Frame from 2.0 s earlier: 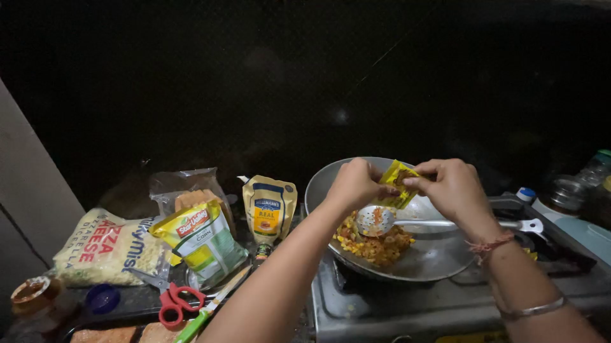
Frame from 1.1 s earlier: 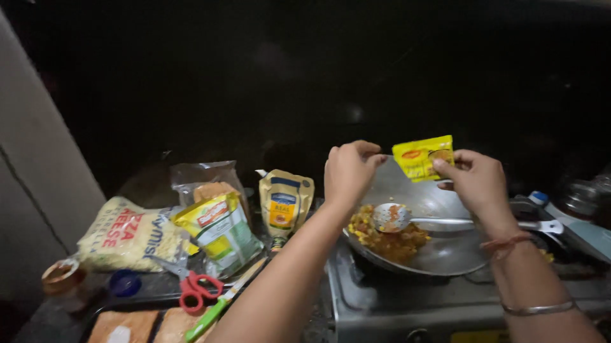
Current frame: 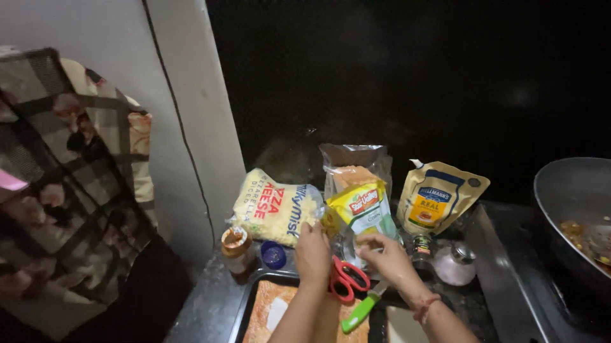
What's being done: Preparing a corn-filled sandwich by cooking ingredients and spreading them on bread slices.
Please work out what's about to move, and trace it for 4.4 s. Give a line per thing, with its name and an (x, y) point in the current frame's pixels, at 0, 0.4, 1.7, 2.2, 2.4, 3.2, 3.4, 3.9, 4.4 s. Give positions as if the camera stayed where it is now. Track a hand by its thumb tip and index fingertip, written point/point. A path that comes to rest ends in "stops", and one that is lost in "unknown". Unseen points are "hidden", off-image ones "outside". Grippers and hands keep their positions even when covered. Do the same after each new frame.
left hand: (322, 229)/(320, 228) (331, 238)/(331, 237) (580, 208)/(579, 188) (599, 200)/(590, 182) (604, 205)/(595, 186) (604, 207)/(598, 188) outside/(605, 189) (608, 196)/(583, 182) (608, 197)/(583, 183)
right hand: (360, 251)/(359, 241) (362, 273)/(361, 260) outside outside outside outside outside outside outside

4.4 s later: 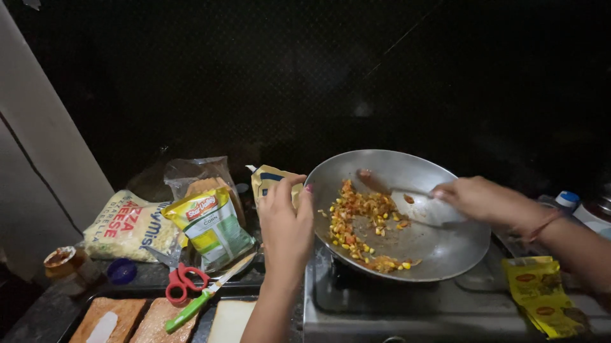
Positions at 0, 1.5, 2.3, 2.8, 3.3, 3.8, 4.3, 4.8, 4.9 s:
steel slotted spoon: (420, 192) (425, 196) (436, 190) (402, 228) (431, 234) (404, 183) (475, 209) (455, 191) (428, 204)
left hand: (307, 190)/(301, 180) (304, 193)/(298, 184) (299, 193)/(296, 184) (300, 193)/(295, 183) (297, 196)/(294, 185) (294, 196)/(289, 188) (299, 195)/(292, 186) (297, 188)/(296, 185) (296, 187)/(296, 187)
right hand: (439, 201)/(438, 205) (442, 201)/(439, 199) (460, 197)/(443, 186) (423, 229)/(420, 232) (456, 235)/(444, 228) (422, 186)/(401, 179) (521, 192)/(497, 199) (469, 199)/(464, 192) (446, 211)/(436, 202)

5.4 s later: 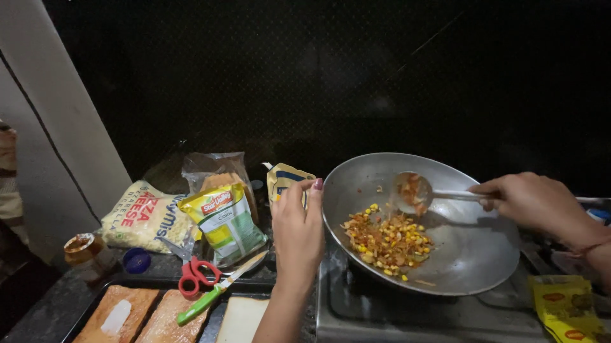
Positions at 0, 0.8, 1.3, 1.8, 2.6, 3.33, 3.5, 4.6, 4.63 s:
steel slotted spoon: (465, 195) (491, 223) (451, 200) (491, 198) (470, 243) (440, 208) (444, 209) (448, 198) (451, 203)
right hand: (490, 208)/(481, 197) (518, 224)/(515, 219) (466, 208)/(465, 203) (510, 211)/(514, 206) (527, 232)/(500, 231) (486, 217)/(459, 207) (494, 217)/(461, 205) (489, 206)/(462, 198) (487, 208)/(464, 199)

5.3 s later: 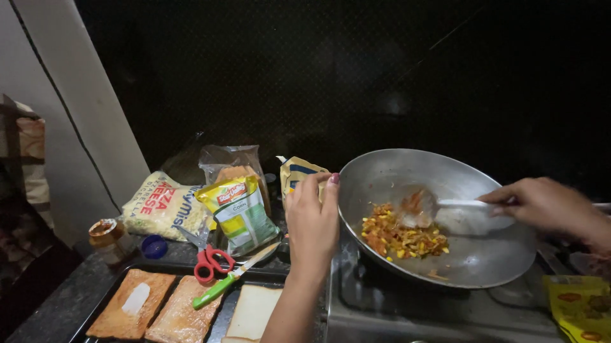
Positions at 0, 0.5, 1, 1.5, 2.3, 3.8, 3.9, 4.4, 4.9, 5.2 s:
steel slotted spoon: (470, 204) (445, 231) (465, 231) (434, 200) (474, 201) (488, 235) (498, 213) (493, 231) (460, 199) (459, 195)
right hand: (498, 216)/(489, 206) (469, 231)/(468, 230) (494, 233)/(487, 227) (463, 206)/(437, 197) (521, 208)/(502, 197) (522, 233)/(504, 227) (525, 216)/(517, 208) (524, 237)/(521, 235) (504, 211)/(471, 200) (496, 209)/(472, 196)

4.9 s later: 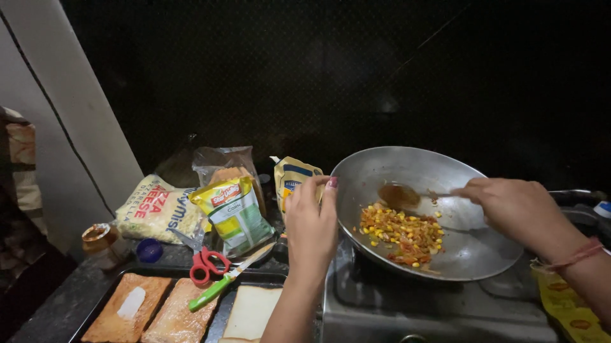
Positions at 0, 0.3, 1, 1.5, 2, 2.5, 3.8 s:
steel slotted spoon: (451, 194) (450, 191) (449, 208) (468, 199) stops
bread slice with orange sauce and mayonnaise: (129, 307) (129, 307) (129, 307) (129, 307) (129, 307) (129, 307) (143, 303)
left hand: (331, 183)/(328, 182) (333, 182)/(327, 183) (332, 188)/(329, 186) (298, 206)/(294, 204) (184, 240)/(188, 241) (137, 265)/(134, 269) (148, 268)/(144, 273)
right hand: (490, 204)/(458, 195) (483, 203)/(460, 191) (438, 208)/(434, 187) (371, 237)/(374, 190) (235, 273)/(245, 236) (232, 293)/(245, 285) (181, 284)/(197, 273)

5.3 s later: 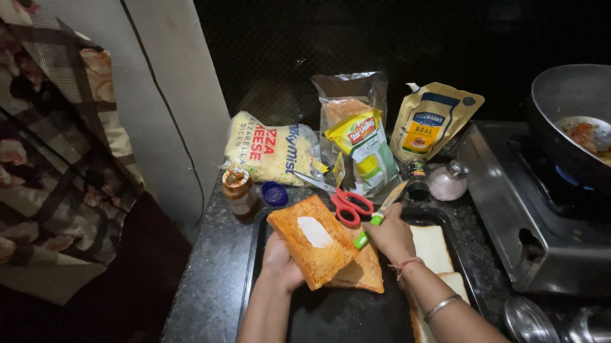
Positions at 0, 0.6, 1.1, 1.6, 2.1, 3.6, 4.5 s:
green-handled knife: (378, 216) (383, 213) (375, 223) (374, 229) (371, 223) (364, 207) (378, 219)
bread slice with orange sauce and mayonnaise: (313, 239) (309, 241) (317, 237) (311, 219) (315, 216) (311, 213) (314, 231)
left hand: (293, 217)/(316, 211) (292, 217)/(314, 212) (295, 212)/(321, 206) (282, 200)/(307, 191) (288, 195)/(317, 186) (277, 206)/(302, 187) (267, 196)/(319, 191)
right hand: (363, 225)/(390, 215) (375, 220)/(400, 210) (382, 233)/(378, 219) (385, 243)/(371, 220) (384, 240)/(370, 218) (382, 230)/(361, 205) (401, 226)/(386, 216)

